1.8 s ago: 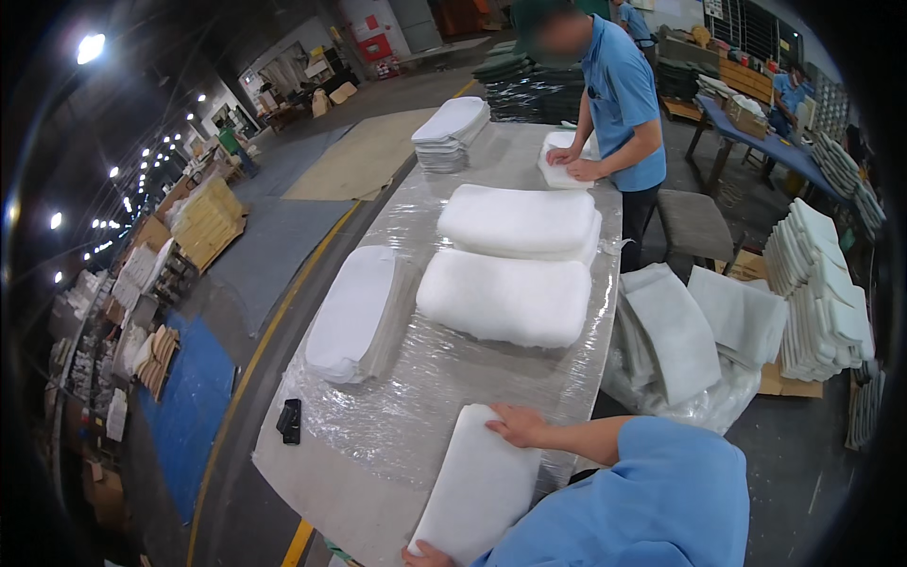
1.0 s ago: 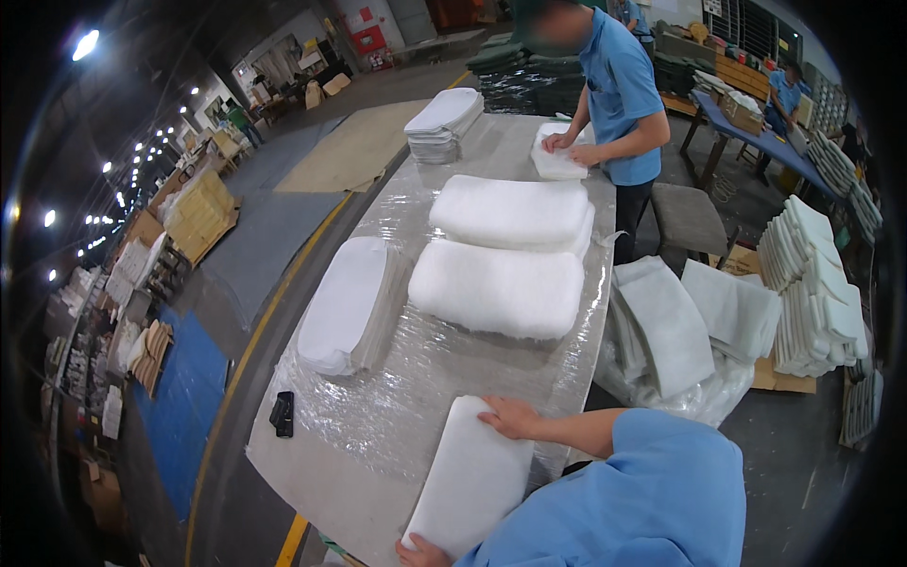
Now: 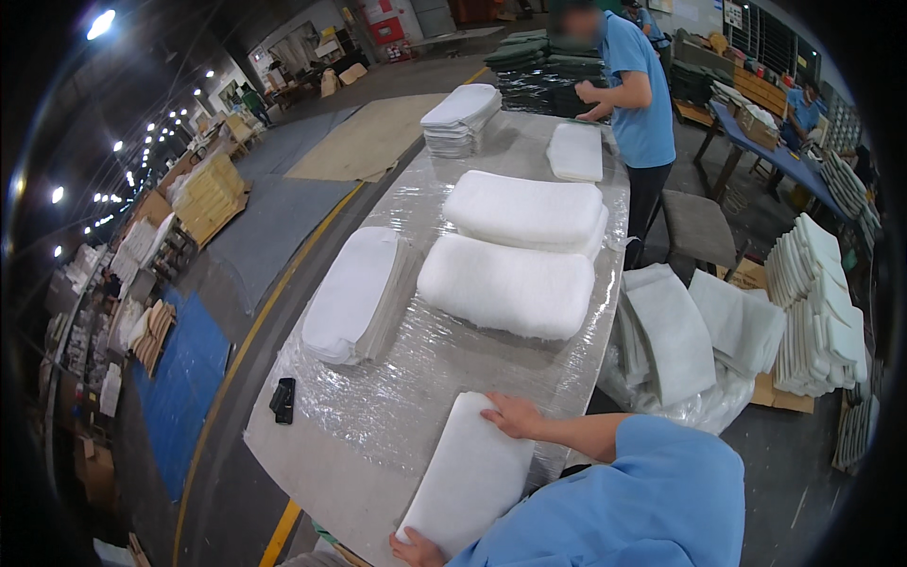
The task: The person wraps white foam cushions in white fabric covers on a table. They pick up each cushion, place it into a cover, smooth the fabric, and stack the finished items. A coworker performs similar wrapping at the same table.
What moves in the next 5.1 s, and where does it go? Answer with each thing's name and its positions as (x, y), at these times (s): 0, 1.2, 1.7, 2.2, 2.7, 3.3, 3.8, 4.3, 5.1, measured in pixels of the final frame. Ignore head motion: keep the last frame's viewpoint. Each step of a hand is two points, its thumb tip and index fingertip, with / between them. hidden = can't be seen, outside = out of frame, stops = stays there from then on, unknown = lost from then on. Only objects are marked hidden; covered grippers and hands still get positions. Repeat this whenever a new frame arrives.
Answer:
white batting-wrapped cushion: (469, 473) (470, 474) (466, 471) (469, 475) (478, 480) (482, 486) (479, 481) (475, 505) (404, 510)
left hand: (411, 525)/(393, 532) (410, 526)/(391, 533) (411, 525)/(392, 534) (410, 525)/(392, 533) (409, 528)/(393, 533) (402, 528)/(387, 533) (401, 528)/(387, 534) (395, 516)/(362, 511) (624, 559)/(672, 523)
right hand: (482, 412)/(488, 397) (480, 412)/(486, 395) (482, 413)/(488, 396) (481, 412)/(487, 396) (479, 411)/(485, 394) (478, 411)/(482, 394) (478, 412)/(484, 395) (482, 394)/(486, 386) (517, 373)/(517, 377)

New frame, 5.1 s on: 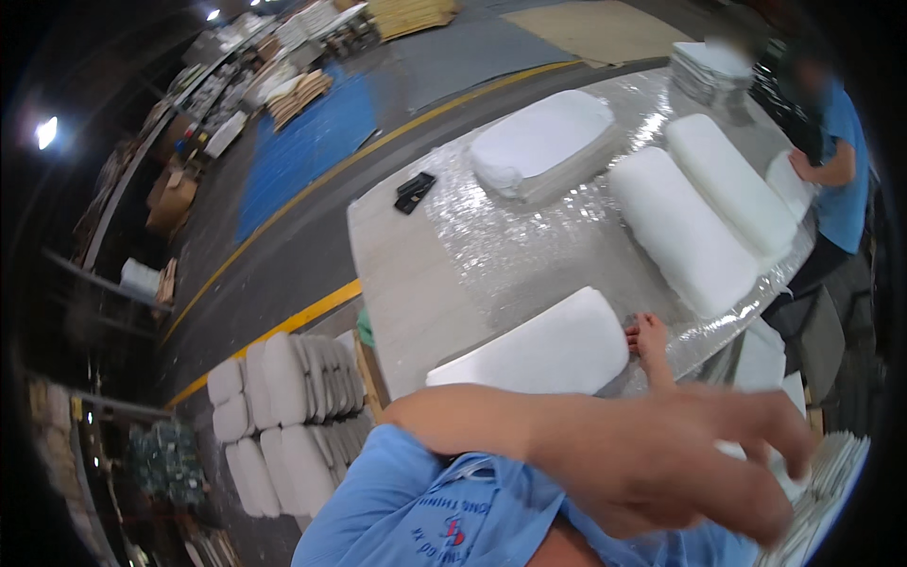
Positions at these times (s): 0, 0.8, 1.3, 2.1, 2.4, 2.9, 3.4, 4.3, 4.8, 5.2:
white batting-wrapped cushion: (539, 354) (539, 354) (539, 366) (512, 328) (510, 316) (516, 325) (526, 327) (521, 333) (530, 329) (522, 325)
left hand: (732, 532)/(793, 513) (566, 425)/(719, 239) (448, 393)/(426, 379) (426, 369)/(432, 379) (413, 361)/(437, 375) (417, 393)/(443, 401) (427, 402)/(450, 405) (428, 406)/(451, 410) (430, 398)/(450, 402) (425, 395)/(445, 401)
right hand: (637, 310)/(632, 313) (629, 312)/(625, 316) (623, 343)/(619, 337) (581, 242)/(574, 274) (580, 242)/(567, 255) (550, 308)/(554, 275) (576, 290)/(578, 261) (546, 351)/(548, 314) (558, 332)/(574, 294) (526, 350)/(544, 304)

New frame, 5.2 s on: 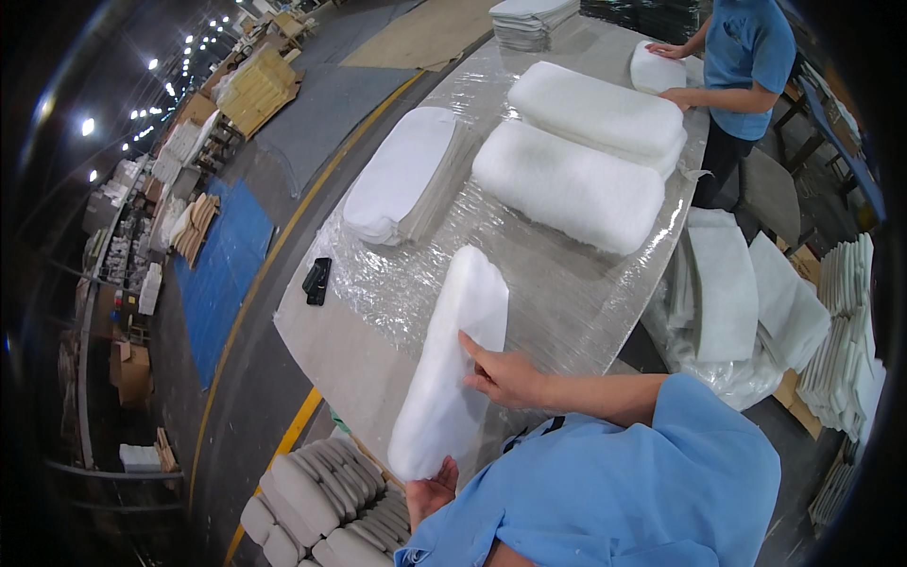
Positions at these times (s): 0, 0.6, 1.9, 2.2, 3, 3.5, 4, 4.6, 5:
white batting-wrapped cushion: (451, 363) (461, 363) (498, 357) (492, 356) (482, 369) (482, 382) (485, 380) (487, 376) (480, 337)
left hand: (411, 458)/(433, 453) (413, 451)/(421, 441) (419, 414)/(424, 409) (407, 416)/(421, 412) (401, 418)/(410, 412) (407, 426)/(416, 421) (403, 430)/(415, 421) (413, 442)/(423, 427) (398, 408)/(407, 388)
right hand: (468, 381)/(463, 332) (510, 264)/(508, 252) (536, 292)/(544, 283) (537, 291)/(542, 283) (549, 310)/(553, 306) (554, 329)/(558, 321) (557, 329)/(561, 323) (552, 337)/(549, 328) (559, 304)/(554, 295)

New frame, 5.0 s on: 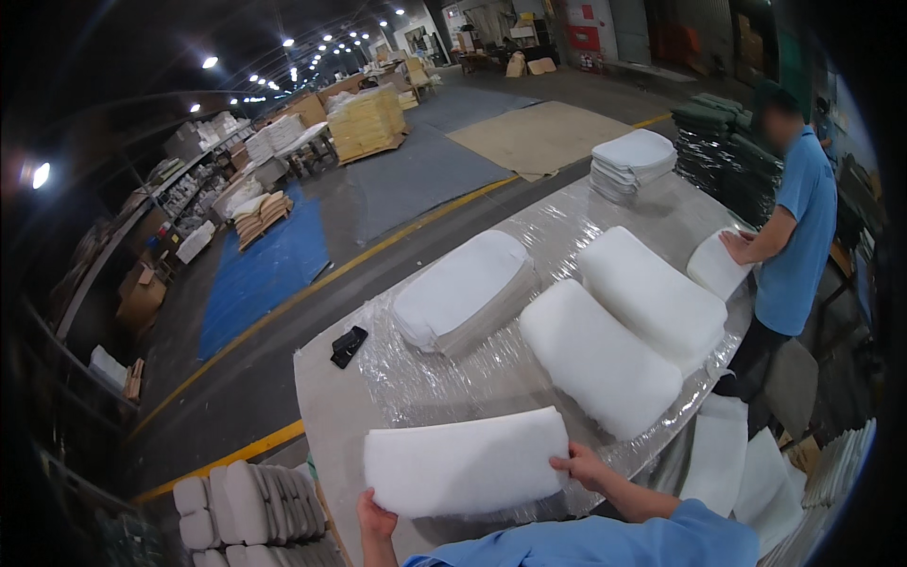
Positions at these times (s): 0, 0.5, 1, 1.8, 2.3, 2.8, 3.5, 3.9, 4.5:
white batting-wrapped cushion: (466, 464) (477, 470) (474, 472) (486, 469) (494, 469) (479, 466) (494, 465) stops
white fabric cover: (461, 283) (461, 283) (461, 283) (468, 278) (468, 277) (373, 297) outside (380, 544) (442, 546)
left hand: (371, 487)/(385, 474) (392, 486)/(399, 484) (377, 447)/(369, 439) (446, 336)/(439, 313) (431, 317)/(432, 317) (258, 304)/(267, 299) (318, 512)/(322, 510) (370, 540)/(338, 519) (365, 520)/(355, 493)
right hand: (547, 460)/(547, 450) (562, 440)/(551, 454) (566, 435)/(549, 457) (563, 435)/(545, 462) (563, 434)/(544, 461) (563, 433)/(543, 456) (435, 511)/(433, 478) (412, 513)/(409, 501) (395, 551)/(396, 531)

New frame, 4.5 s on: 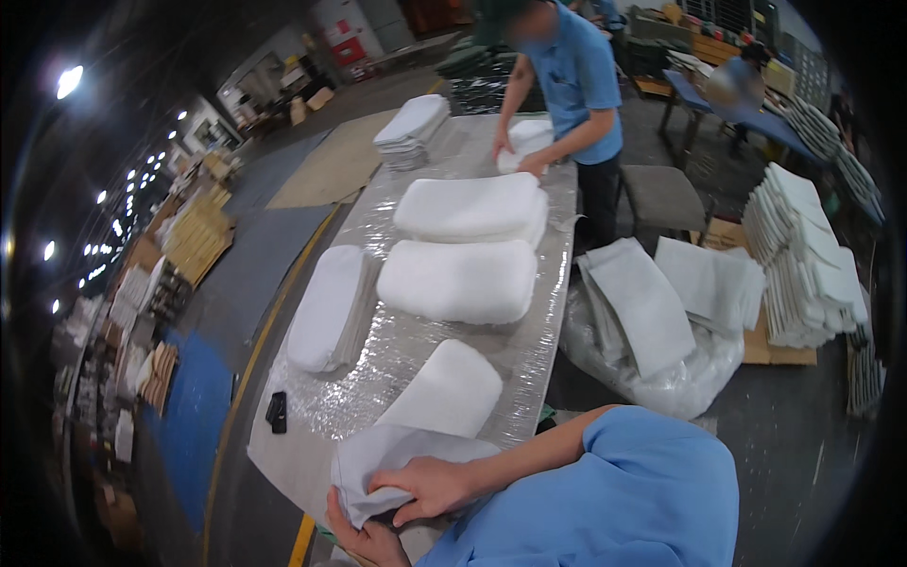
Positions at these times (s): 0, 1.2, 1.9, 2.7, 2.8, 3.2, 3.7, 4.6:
white batting-wrapped cushion: (442, 401) (442, 401) (442, 401) (442, 401) (442, 401) (442, 401) (429, 408) (445, 263)
white fabric cover: (404, 468) (433, 478) (430, 471) (324, 330) (301, 314) (378, 353) stops
left hand: (359, 511)/(332, 490) (406, 508)/(403, 497) (377, 496)/(378, 486) (222, 337)/(212, 323) (208, 338)/(195, 330) (335, 436)/(308, 446) (365, 467)/(361, 469) (541, 427)/(529, 408)
right hand: (393, 513)/(381, 497) (390, 484)/(389, 472) (396, 454)/(403, 442) (457, 406)/(445, 391) (461, 395)/(450, 382) (490, 344)/(491, 331) (483, 376)/(475, 354) (633, 310)/(634, 307)

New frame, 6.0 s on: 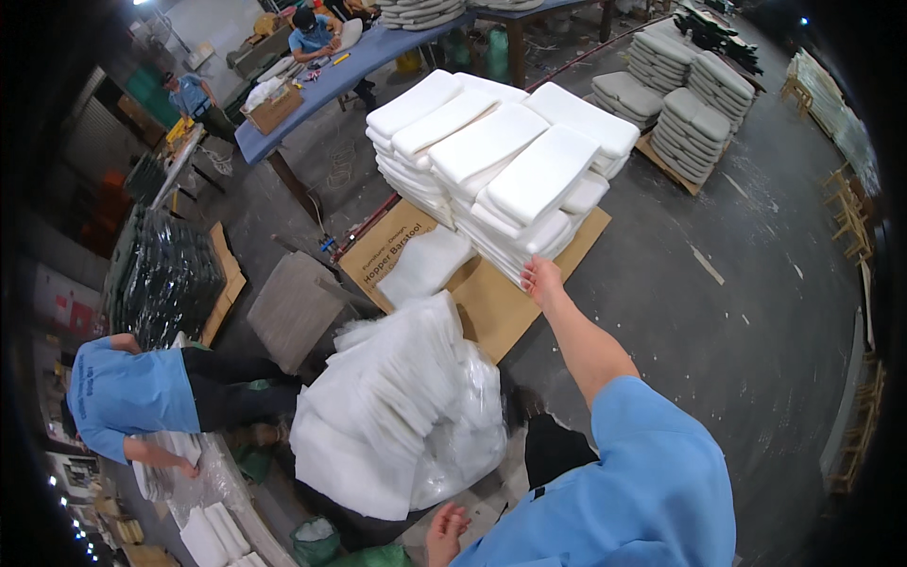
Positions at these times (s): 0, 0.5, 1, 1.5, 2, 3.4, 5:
smooth white foam cushion: (543, 173) (530, 162) (517, 234) outside outside outside hidden
thin white batting sheet: (351, 456) (351, 456) (351, 456) (351, 456) (351, 456) (344, 459) outside
left hand: (455, 515)/(451, 503) (458, 529)/(458, 529) (483, 523)/(476, 517) outside outside outside outside
right hand: (531, 250)/(528, 254) (530, 181)/(532, 193) (562, 247)/(564, 236) outside/(403, 556) outside (336, 476)/(342, 476) outside

